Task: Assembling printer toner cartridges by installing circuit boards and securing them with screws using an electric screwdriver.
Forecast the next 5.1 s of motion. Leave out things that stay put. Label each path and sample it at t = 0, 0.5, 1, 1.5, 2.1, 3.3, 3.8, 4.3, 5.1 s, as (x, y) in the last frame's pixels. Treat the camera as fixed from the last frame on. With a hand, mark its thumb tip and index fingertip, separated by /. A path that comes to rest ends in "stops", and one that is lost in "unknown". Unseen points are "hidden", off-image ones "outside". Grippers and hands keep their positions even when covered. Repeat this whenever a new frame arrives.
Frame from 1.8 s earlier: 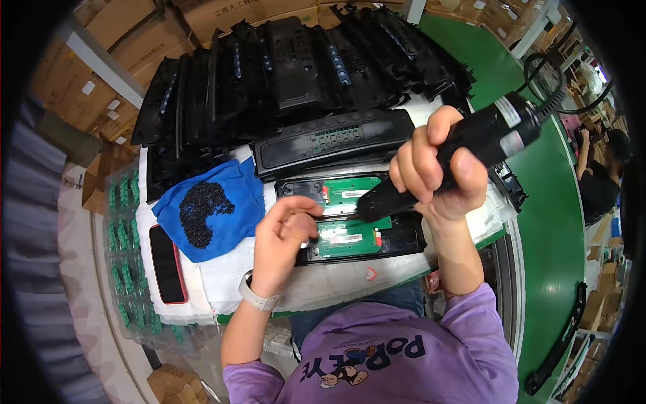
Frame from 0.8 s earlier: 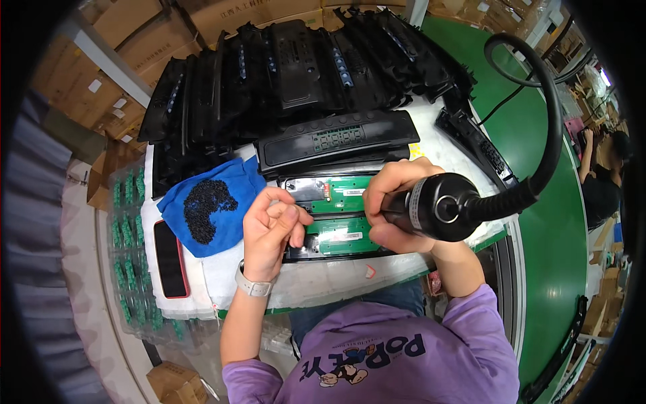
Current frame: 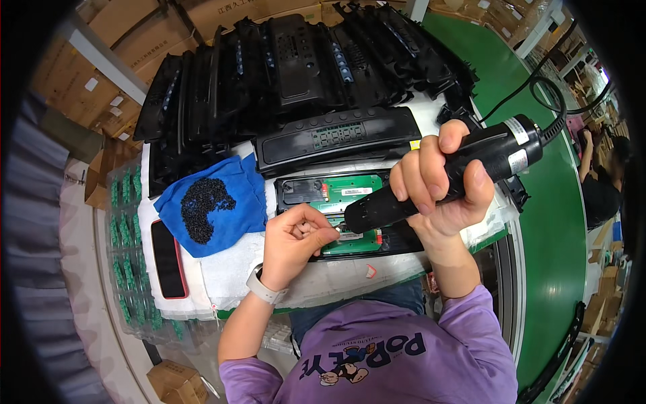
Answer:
black corded electric screwdriver: (449, 174) (445, 149) (418, 153) (459, 163) (449, 165) (423, 118) (412, 119) (457, 149) (453, 167)
left hand: (334, 232)/(328, 227) (293, 204)/(304, 193) (294, 202)/(305, 208) (323, 222)/(322, 216) (331, 229)/(330, 226) (298, 210)/(301, 201) (302, 212)/(305, 202) (297, 204)/(311, 197) (329, 229)/(329, 229)
right hand: (483, 168)/(450, 140) (399, 167)/(403, 144) (363, 176)/(378, 158) (471, 171)/(442, 141) (477, 162)/(447, 138) (376, 136)/(385, 127) (368, 137)/(378, 128) (441, 161)/(420, 130) (490, 159)/(461, 132)

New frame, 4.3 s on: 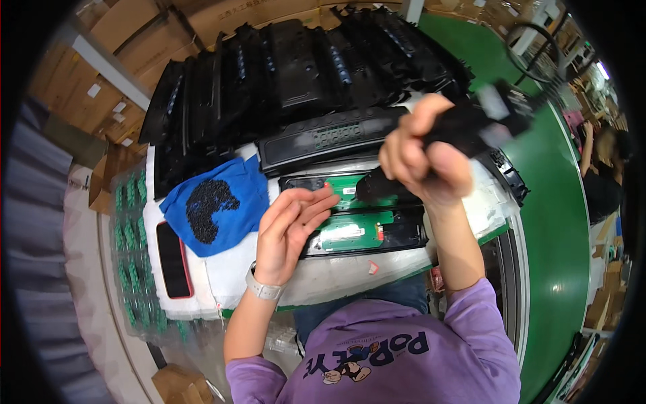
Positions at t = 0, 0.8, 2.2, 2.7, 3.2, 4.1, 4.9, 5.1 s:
black corded electric screwdriver: (449, 139) (446, 158) (423, 145) (399, 150) (435, 185) (451, 169) (469, 142) (477, 143)
left hand: (299, 202)/(313, 194) (331, 226)/(331, 226) (339, 221)/(345, 221) (338, 220)/(348, 222) (302, 204)/(340, 195) (335, 229)/(336, 223) (332, 226)/(323, 208) (307, 210)/(304, 202)
right hand: (433, 151)/(413, 124) (483, 148)/(453, 124) (374, 170)/(376, 150) (353, 193)/(361, 173) (454, 209)/(424, 168) (474, 173)/(448, 141) (455, 145)/(438, 128) (447, 158)/(438, 138)

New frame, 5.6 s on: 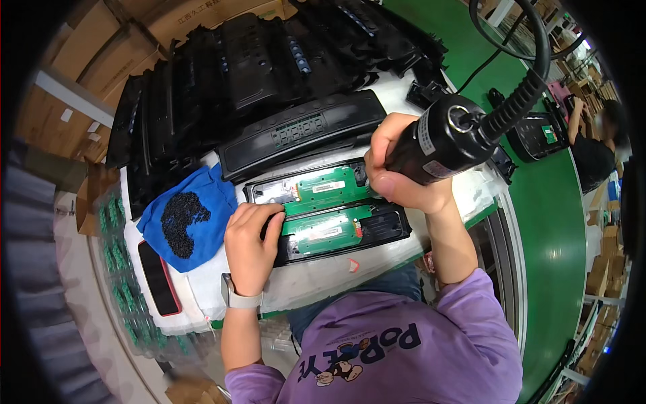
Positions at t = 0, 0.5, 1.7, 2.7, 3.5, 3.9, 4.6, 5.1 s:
black corded electric screwdriver: (432, 146) (425, 138) (476, 150) (430, 161) (415, 169) (416, 162) (393, 128) (374, 140)
left hand: (280, 216)/(277, 211) (280, 214)/(277, 212) (279, 229)/(275, 210) (191, 189)/(200, 181) (301, 219)/(305, 207) (303, 221)/(307, 211) (306, 219)/(308, 212) (296, 210)/(307, 221)
right hand: (374, 177)/(385, 153) (371, 170)/(377, 148) (531, 149)/(506, 120) (485, 164)/(437, 124) (468, 176)/(402, 114) (450, 159)/(391, 111) (350, 149)/(349, 132) (324, 186)/(335, 159)

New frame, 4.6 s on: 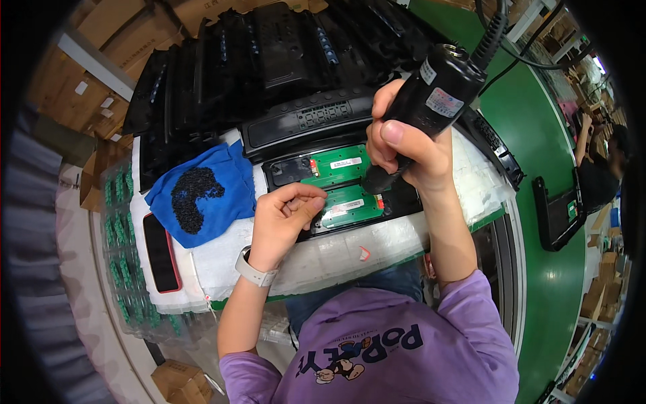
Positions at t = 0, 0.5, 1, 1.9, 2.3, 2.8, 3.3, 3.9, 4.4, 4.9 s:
black corded electric screwdriver: (422, 113) (403, 123) (449, 131) (420, 123) (411, 112) (369, 110) (363, 125) (421, 137) (416, 129) (389, 129)
left hand: (323, 202)/(325, 195) (315, 191)/(323, 204) (317, 196)/(322, 197) (315, 205)/(317, 201) (303, 191)/(308, 188) (272, 175)/(288, 171) (297, 184)/(294, 180) (307, 194)/(309, 201) (296, 184)/(304, 190) (276, 177)/(286, 170)
right hand: (382, 127)/(380, 113) (354, 159)/(364, 138) (455, 131)/(415, 105) (433, 84)/(411, 80) (410, 83)/(381, 78) (316, 142)/(325, 123) (309, 163)/(320, 142) (451, 112)/(425, 89) (426, 109)/(401, 92) (329, 165)/(337, 138)

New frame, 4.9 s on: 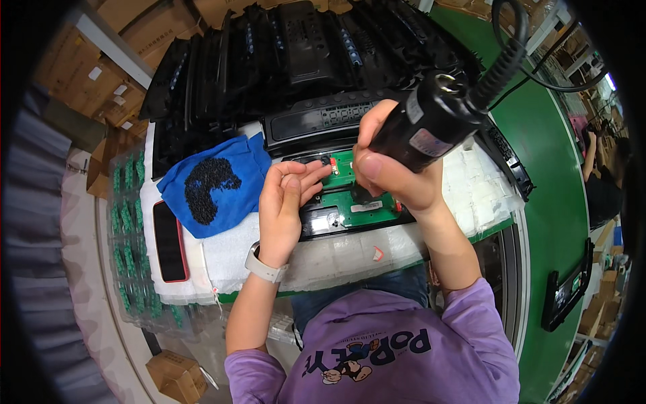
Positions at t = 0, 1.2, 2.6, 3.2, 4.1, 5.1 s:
black corded electric screwdriver: (416, 131) (443, 139) (347, 126) (331, 152) (435, 140) (436, 142)
left hand: (295, 173)/(305, 166) (333, 198)/(328, 199) (210, 173)/(206, 177) (258, 164)/(259, 182) (307, 197)/(311, 189) (316, 209)/(321, 198)
right hand: (357, 162)/(364, 137) (477, 113)/(451, 96) (293, 165)/(303, 140) (288, 201)/(295, 176) (482, 123)/(440, 93) (461, 126)/(428, 100)

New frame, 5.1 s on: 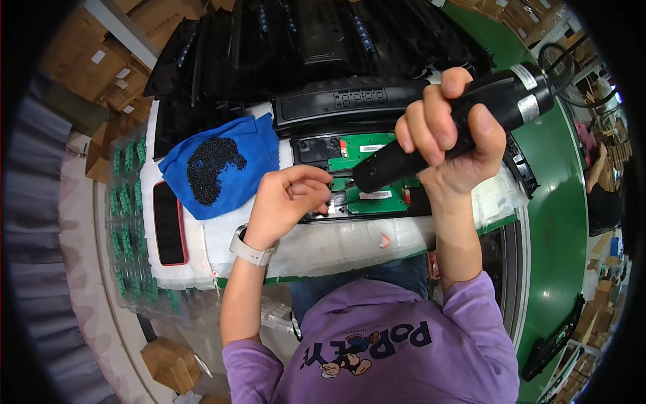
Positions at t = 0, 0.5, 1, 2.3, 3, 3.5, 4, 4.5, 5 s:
black corded electric screwdriver: (456, 126) (436, 144) (406, 158) (446, 131) (479, 155) (465, 168) (474, 153) (461, 153) (459, 155)
left hand: (325, 192)/(330, 181) (332, 186)/(336, 178) (327, 178)/(336, 176) (336, 198)/(337, 186) (322, 183)/(335, 179) (310, 165)/(322, 181) (333, 186)/(333, 187) stops
right hand: (481, 113)/(451, 85) (378, 197)/(375, 154) (349, 206)/(352, 180) (462, 96)/(440, 85) (427, 174)/(430, 144) (396, 196)/(411, 171) (502, 132)/(479, 106) (487, 135)/(469, 107) (496, 136)/(475, 109)

